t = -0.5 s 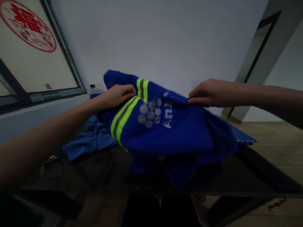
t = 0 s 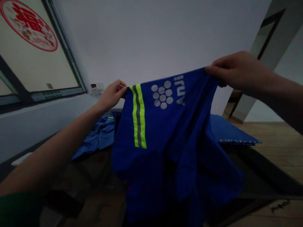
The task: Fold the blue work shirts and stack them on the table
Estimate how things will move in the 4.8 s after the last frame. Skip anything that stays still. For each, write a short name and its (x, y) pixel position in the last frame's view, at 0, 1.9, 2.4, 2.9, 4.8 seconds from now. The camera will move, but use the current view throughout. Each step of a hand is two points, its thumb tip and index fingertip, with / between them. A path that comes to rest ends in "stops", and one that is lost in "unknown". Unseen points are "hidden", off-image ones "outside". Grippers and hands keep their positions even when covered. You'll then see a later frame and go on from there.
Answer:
royal blue work shirt with reflective stripes: (170, 142) (135, 141) (82, 116) (104, 125) (97, 124)
light blue work shirt with Chinese lettering: (231, 132) (231, 132) (231, 132) (231, 132) (201, 95)
right hand: (199, 77)/(203, 89) (95, 92)/(91, 74) (173, 120)/(171, 112) (179, 145)/(178, 146) (219, 44)/(224, 56)

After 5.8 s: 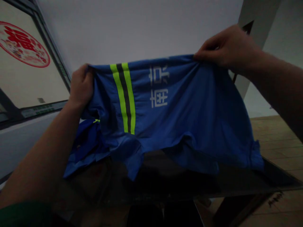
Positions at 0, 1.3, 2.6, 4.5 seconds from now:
light blue work shirt with Chinese lettering: (166, 110) (154, 169) (86, 156) (90, 142)
left hand: (92, 69)/(95, 71) (120, 134)/(120, 129) (78, 142)/(41, 130) (96, 154)/(94, 144)
right hand: (191, 57)/(194, 63) (161, 143)/(161, 142) (171, 167)/(168, 168) (168, 172)/(167, 175)

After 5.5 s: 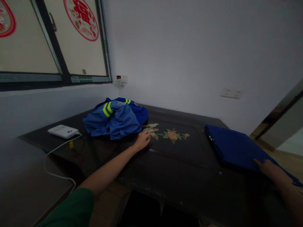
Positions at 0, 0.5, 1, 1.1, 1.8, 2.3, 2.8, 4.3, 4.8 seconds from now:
dark blue CEVA work shirt: hidden hidden (247, 120) (238, 137) outside outside (238, 113) (183, 184) (136, 130)
left hand: (149, 139)/(153, 139) (149, 139)/(153, 140) (170, 146)/(175, 142) (185, 154)/(184, 137) (220, 178)/(213, 176) (221, 179)/(219, 175) (199, 82)/(181, 98) (171, 199)/(173, 160) unknown

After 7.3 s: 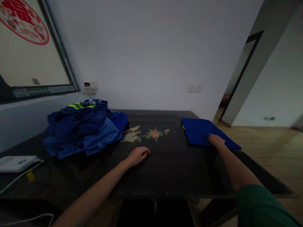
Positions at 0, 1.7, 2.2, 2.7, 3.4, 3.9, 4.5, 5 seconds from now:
royal blue work shirt with reflective stripes: (206, 132) (185, 93) (182, 123) (172, 163) (161, 165) (119, 135) (71, 115) (71, 116)
left hand: (146, 152)/(150, 154) (147, 65)/(139, 73) (146, 62)/(138, 72) (147, 102)/(141, 105) (146, 187)/(146, 151) (103, 127)/(80, 107) (94, 119)/(83, 110) (135, 126)/(138, 125)
right hand: (209, 137)/(208, 137) (235, 26)/(228, 46) unknown

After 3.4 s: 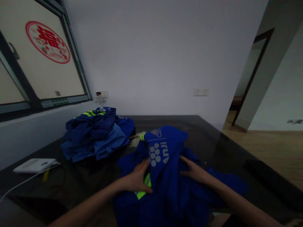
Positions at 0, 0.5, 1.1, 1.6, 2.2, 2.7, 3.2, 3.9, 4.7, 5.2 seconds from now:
royal blue work shirt with reflective stripes: (166, 173) (125, 142) (85, 123) (85, 124) (85, 124) (85, 124) (85, 124) (85, 124) (87, 117) (89, 112)
left hand: (152, 196)/(152, 158) (111, 134)/(92, 117) (104, 126)/(95, 118) (141, 132)/(143, 132) (160, 153)/(158, 158) (162, 155)/(160, 160) (162, 156)/(160, 161) (161, 151)/(160, 157) unknown
right hand: (178, 174)/(175, 158) (149, 154)/(141, 143) (161, 187)/(156, 190) (167, 153)/(165, 154) (164, 156)/(168, 162) stops

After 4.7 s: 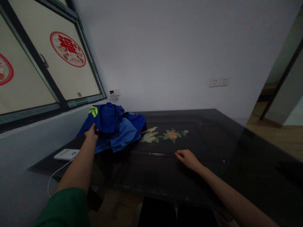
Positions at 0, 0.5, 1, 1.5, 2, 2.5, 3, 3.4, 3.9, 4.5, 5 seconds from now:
royal blue work shirt with reflective stripes: (102, 114) (103, 109) (173, 160) (191, 171) (191, 189) (188, 184) (189, 186) (190, 181) (188, 188) (181, 178) (189, 148)
right hand: (175, 154)/(179, 160) (176, 152)/(180, 159) (190, 137)/(194, 145) (233, 148)/(225, 146) (249, 184)/(241, 181) (219, 147)/(215, 147) (220, 167)/(212, 162) (212, 174)/(200, 155) (216, 160)/(211, 158) (214, 147)/(213, 148) (245, 83)/(246, 82)

